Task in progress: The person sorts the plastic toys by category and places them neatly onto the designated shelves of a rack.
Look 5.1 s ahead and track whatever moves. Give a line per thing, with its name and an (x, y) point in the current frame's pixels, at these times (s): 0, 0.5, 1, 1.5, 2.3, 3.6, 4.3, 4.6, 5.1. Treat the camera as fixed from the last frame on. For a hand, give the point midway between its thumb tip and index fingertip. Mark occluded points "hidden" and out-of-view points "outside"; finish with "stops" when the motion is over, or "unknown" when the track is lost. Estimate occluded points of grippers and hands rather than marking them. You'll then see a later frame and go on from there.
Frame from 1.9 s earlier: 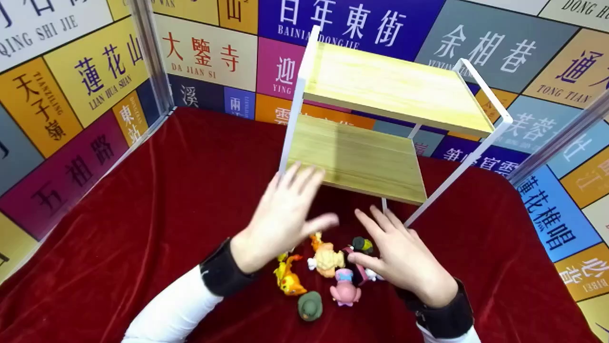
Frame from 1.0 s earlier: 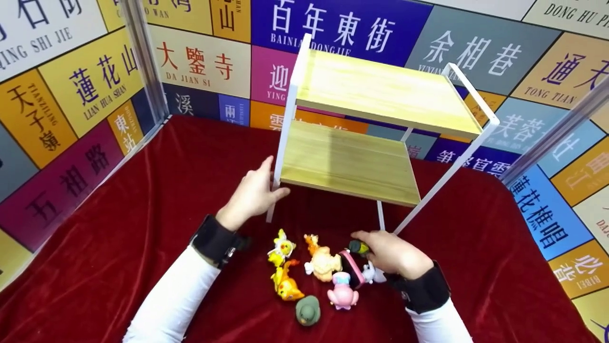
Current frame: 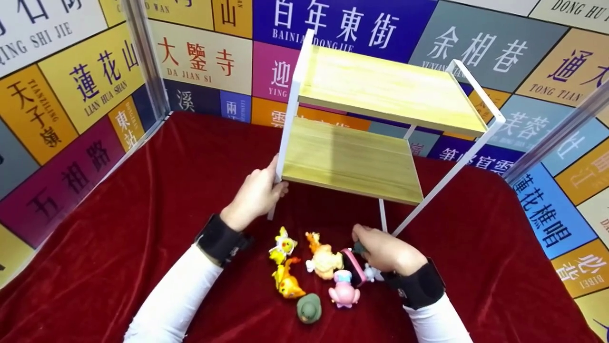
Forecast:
yellow and green minion figure: (359, 248) (365, 226) (386, 215) (394, 213) (389, 208) (397, 205) (393, 200) (391, 197) (383, 197)
left hand: (291, 163) (290, 163) (290, 163) (289, 163) (289, 163) (289, 163) (290, 172) (291, 177) (295, 180)
right hand: (368, 242) (366, 221) (378, 208) (384, 204) (385, 202) (391, 197) (390, 192) (388, 189) (385, 190)

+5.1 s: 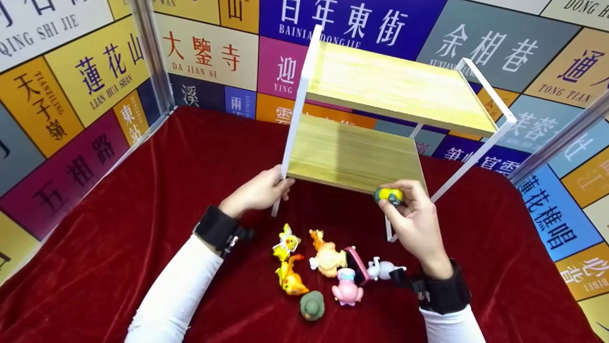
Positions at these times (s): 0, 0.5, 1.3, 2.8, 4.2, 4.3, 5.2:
yellow and green minion figure: (389, 196) (385, 191) (330, 157) (313, 156) stops
right hand: (391, 189) (386, 180) (334, 151) (315, 151) (351, 150) (359, 166) (331, 254)

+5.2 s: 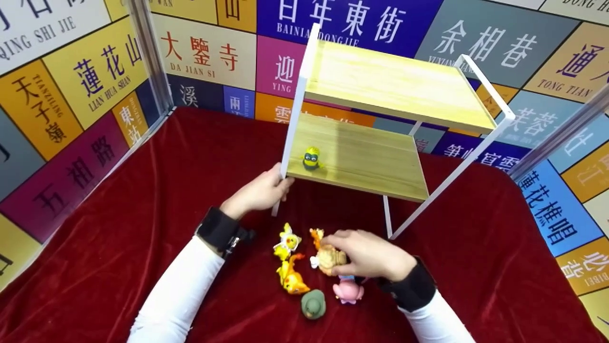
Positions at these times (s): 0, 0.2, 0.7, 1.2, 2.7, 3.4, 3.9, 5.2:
tan dog figure with chef hat: (328, 259) (328, 259) (329, 262) (335, 245) (391, 208) (387, 202) (384, 200) (375, 188)
right hand: (332, 253) (333, 254) (340, 255) (345, 238) (382, 195) (394, 188) (387, 187) (385, 181)

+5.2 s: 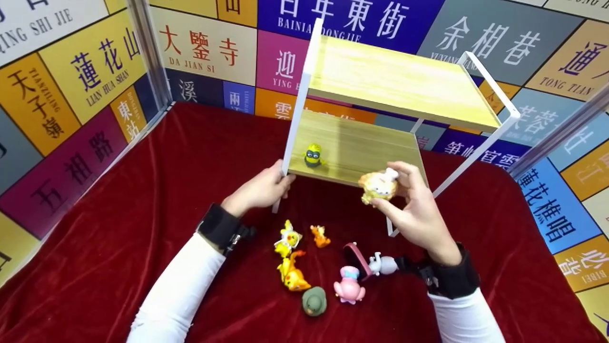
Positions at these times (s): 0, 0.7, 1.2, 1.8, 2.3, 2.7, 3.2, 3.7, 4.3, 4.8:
tan dog figure with chef hat: (378, 186) (363, 162) (353, 160) stops
right hand: (387, 179) (371, 157) (363, 154) (359, 152) (357, 150) (357, 149) (360, 145) (371, 147) (386, 207) (369, 261)

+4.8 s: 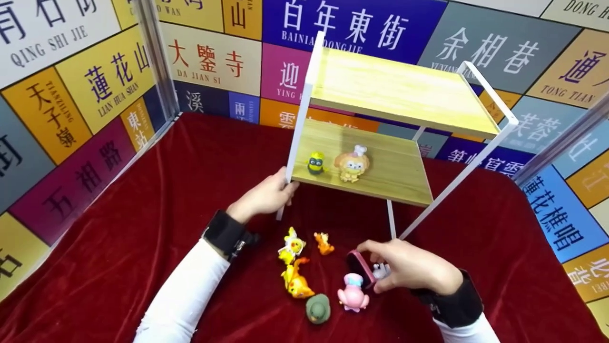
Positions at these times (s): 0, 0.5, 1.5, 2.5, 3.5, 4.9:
pink figure with blue-trimmed hat: (353, 294) (350, 299) (355, 274) (396, 224) (405, 215) (407, 210)
right hand: (372, 268) (353, 291) (356, 274) (388, 222) (403, 202) (408, 198)

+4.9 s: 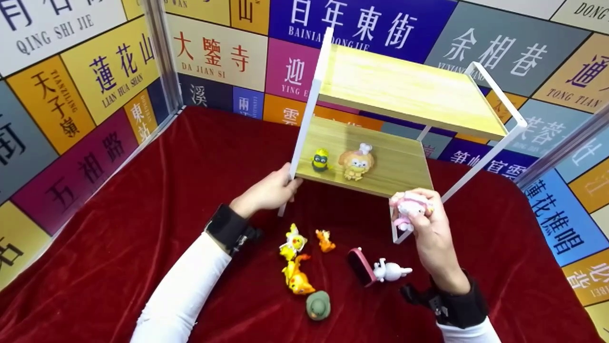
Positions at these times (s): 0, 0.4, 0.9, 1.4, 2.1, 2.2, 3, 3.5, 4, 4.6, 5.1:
pink figure with blue-trimmed hat: (411, 210) (405, 199) (400, 176) (393, 172) stops
right hand: (412, 198) (408, 190) (408, 170) (402, 166) (400, 167) (401, 168) (402, 167) (416, 189) (378, 235) (337, 260) (333, 259)

